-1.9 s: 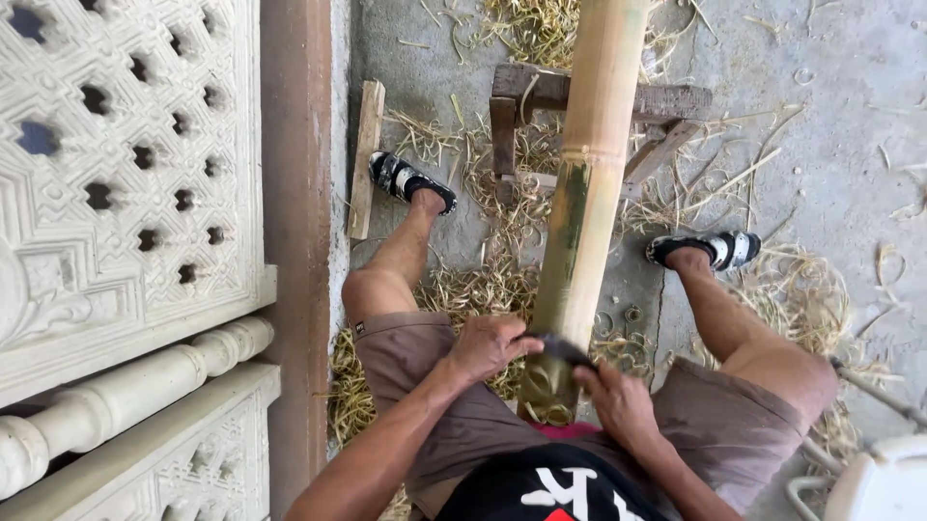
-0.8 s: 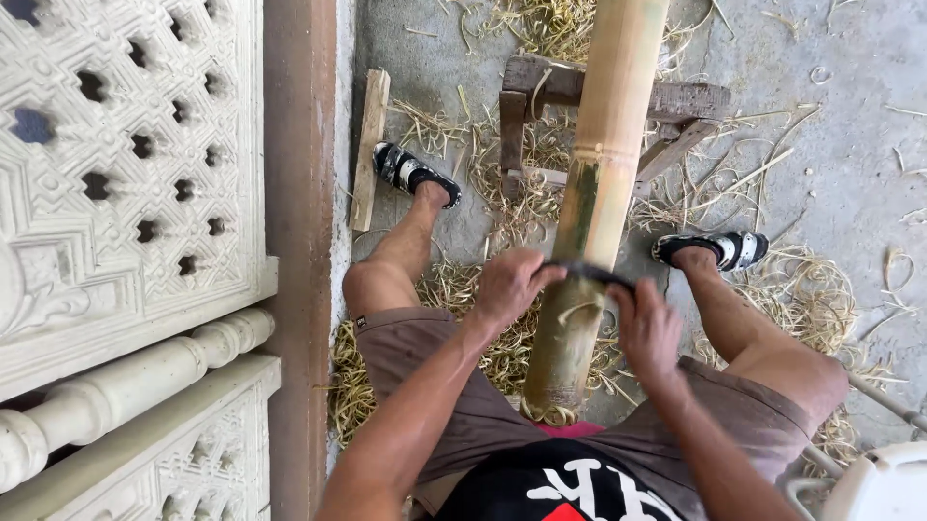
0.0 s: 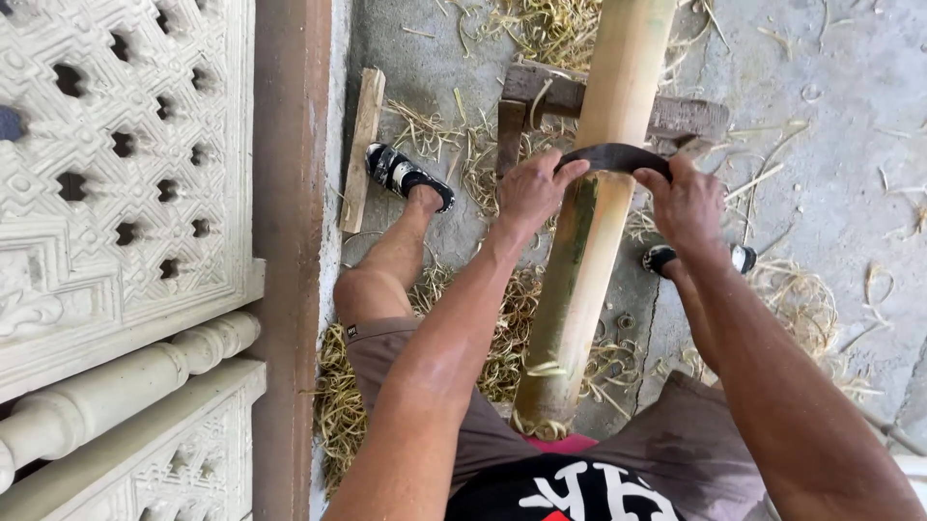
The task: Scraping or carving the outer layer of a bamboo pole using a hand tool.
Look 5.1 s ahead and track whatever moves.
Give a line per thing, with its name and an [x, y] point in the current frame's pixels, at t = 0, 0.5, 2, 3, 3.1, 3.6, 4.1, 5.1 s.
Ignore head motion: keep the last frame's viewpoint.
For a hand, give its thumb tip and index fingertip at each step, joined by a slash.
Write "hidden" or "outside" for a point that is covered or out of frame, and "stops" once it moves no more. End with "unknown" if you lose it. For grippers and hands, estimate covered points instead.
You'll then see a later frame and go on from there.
curved metal sickle knife: [614, 156] [563, 342] [588, 211] [553, 334] [564, 276] [607, 178] [568, 336] [564, 363]
left hand: [587, 166]/[561, 174] [539, 348]/[512, 342] [557, 222]/[540, 230] [525, 326]/[499, 325] [533, 275]/[515, 278] [579, 187]/[556, 195] [545, 337]/[517, 342] [556, 362]/[529, 357]
right hand: [640, 170]/[662, 182] [590, 367]/[605, 383] [613, 231]/[638, 248] [575, 362]/[594, 377] [592, 297]/[611, 311] [640, 190]/[657, 204] [599, 361]/[604, 367] [597, 368]/[612, 374]

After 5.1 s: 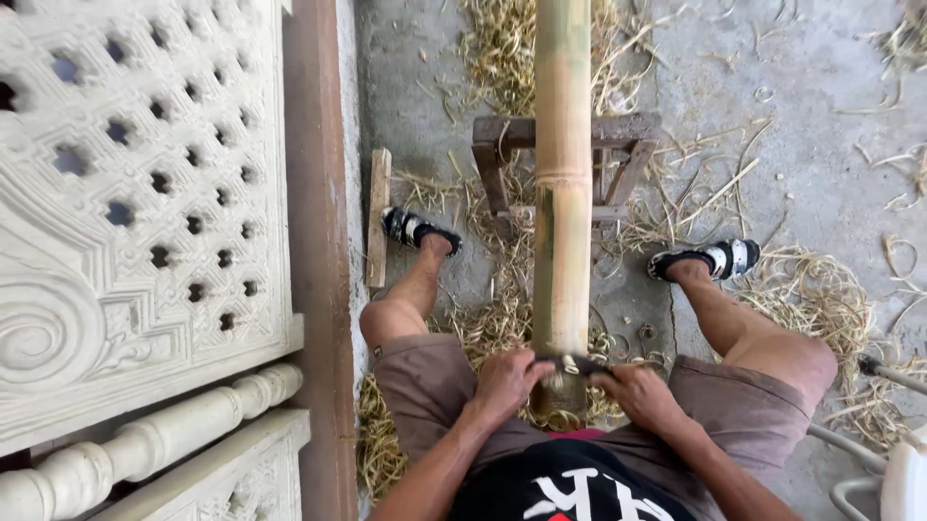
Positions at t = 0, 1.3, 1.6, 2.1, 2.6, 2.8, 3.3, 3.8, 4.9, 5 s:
curved metal sickle knife: [565, 363] [495, 290] [489, 204] [567, 190] [565, 192] [568, 242] [571, 200] [574, 204] [582, 192] [586, 216]
left hand: [552, 357]/[529, 360] [510, 310]/[504, 323] [469, 263]/[471, 269] [543, 190]/[523, 209] [544, 201]/[525, 221] [544, 252]/[524, 268] [552, 208]/[530, 227] [554, 214]/[533, 229] [567, 196]/[547, 202] [565, 225]/[540, 238]
right hand: [600, 367]/[617, 372] [574, 289]/[601, 283] [762, 270]/[762, 272] [590, 193]/[600, 196] [590, 199]/[606, 211] [591, 247]/[611, 257] [597, 209]/[608, 214] [594, 213]/[610, 222] [595, 205]/[616, 212] [596, 228]/[618, 236]

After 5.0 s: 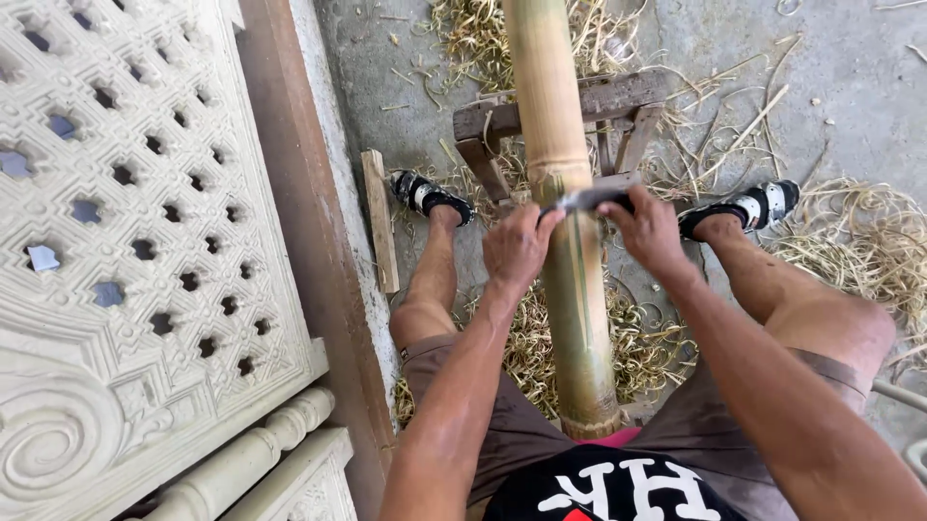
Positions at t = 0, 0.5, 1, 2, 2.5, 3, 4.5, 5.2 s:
curved metal sickle knife: [587, 198] [591, 304] [579, 145] [583, 161] [592, 229] [582, 285] [555, 176] [575, 284]
left hand: [562, 216]/[538, 233] [568, 313]/[542, 330] [556, 158]/[532, 178] [561, 182]/[538, 203] [569, 241]/[544, 254] [558, 298]/[535, 313] [540, 194]/[522, 210] [555, 296]/[532, 303]
right hand: [602, 208]/[629, 211] [616, 313]/[632, 313] [594, 151]/[617, 150] [606, 173]/[619, 174] [612, 236]/[624, 242] [605, 301]/[623, 303] [583, 184]/[599, 188] [604, 292]/[624, 295]

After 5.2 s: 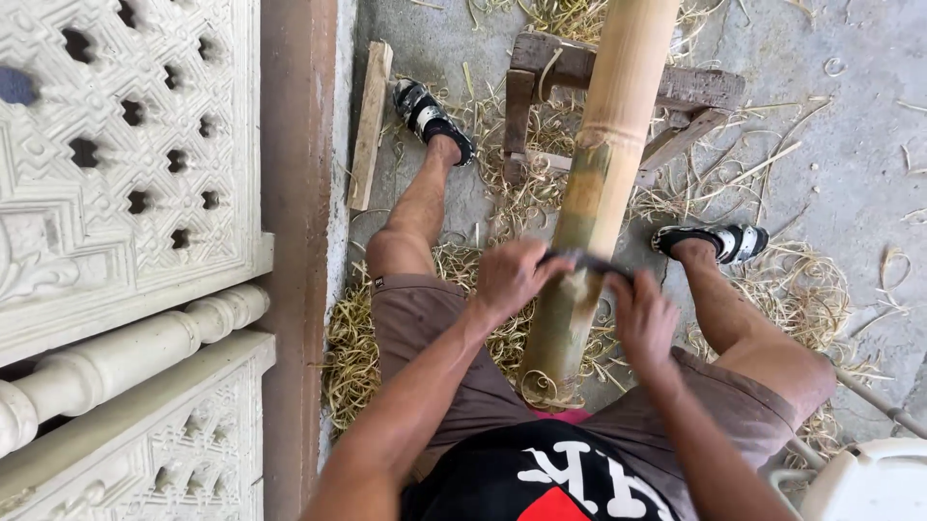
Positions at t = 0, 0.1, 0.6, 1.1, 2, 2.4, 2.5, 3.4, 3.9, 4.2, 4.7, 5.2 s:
curved metal sickle knife: [588, 262] [568, 317] [620, 100] [586, 235] [606, 122] [571, 268] [559, 312] [594, 180] [584, 267] [626, 95] [606, 154] [537, 326]
left hand: [570, 268]/[537, 267] [555, 315]/[518, 309] [599, 113]/[565, 123] [565, 245]/[533, 249] [587, 131]/[553, 141] [550, 271]/[519, 272] [542, 309]/[506, 306] [566, 186]/[541, 195] [567, 269]/[530, 273] [606, 106]/[564, 117] [581, 164]/[548, 174] [536, 314]/[503, 308]
right hand: [613, 279]/[626, 288] [596, 328]/[607, 345] [641, 116]/[660, 127] [606, 252]/[626, 272] [626, 142]/[657, 153] [598, 289]/[613, 288] [584, 330]/[600, 346] [615, 191]/[640, 206] [610, 291]/[623, 299] [645, 110]/[662, 118] [629, 164]/[644, 172] [562, 353]/[568, 356]

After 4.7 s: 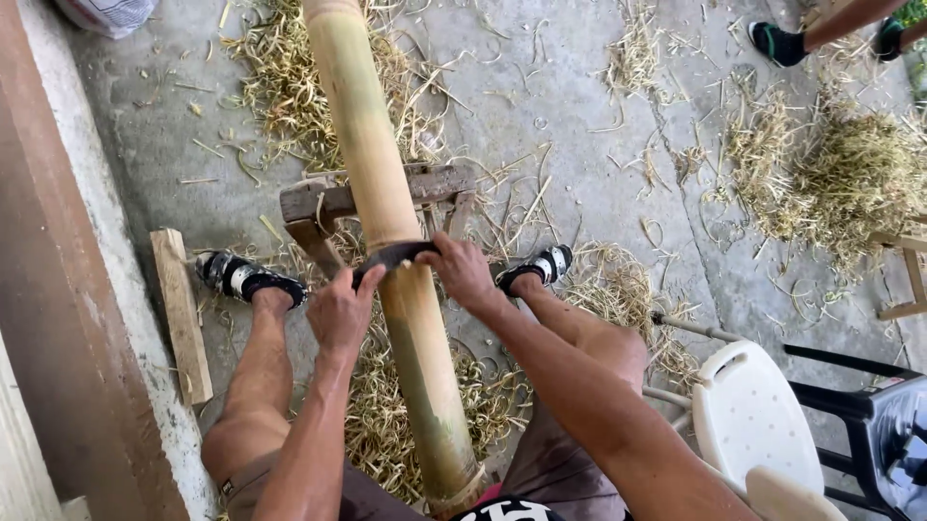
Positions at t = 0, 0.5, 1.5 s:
curved metal sickle knife: [397, 255] [420, 433] [415, 274]
left hand: [379, 274]/[358, 293] [406, 431]/[375, 441] [402, 294]/[378, 316]
right hand: [419, 255]/[437, 253] [458, 439]/[465, 437] [445, 276]/[459, 280]

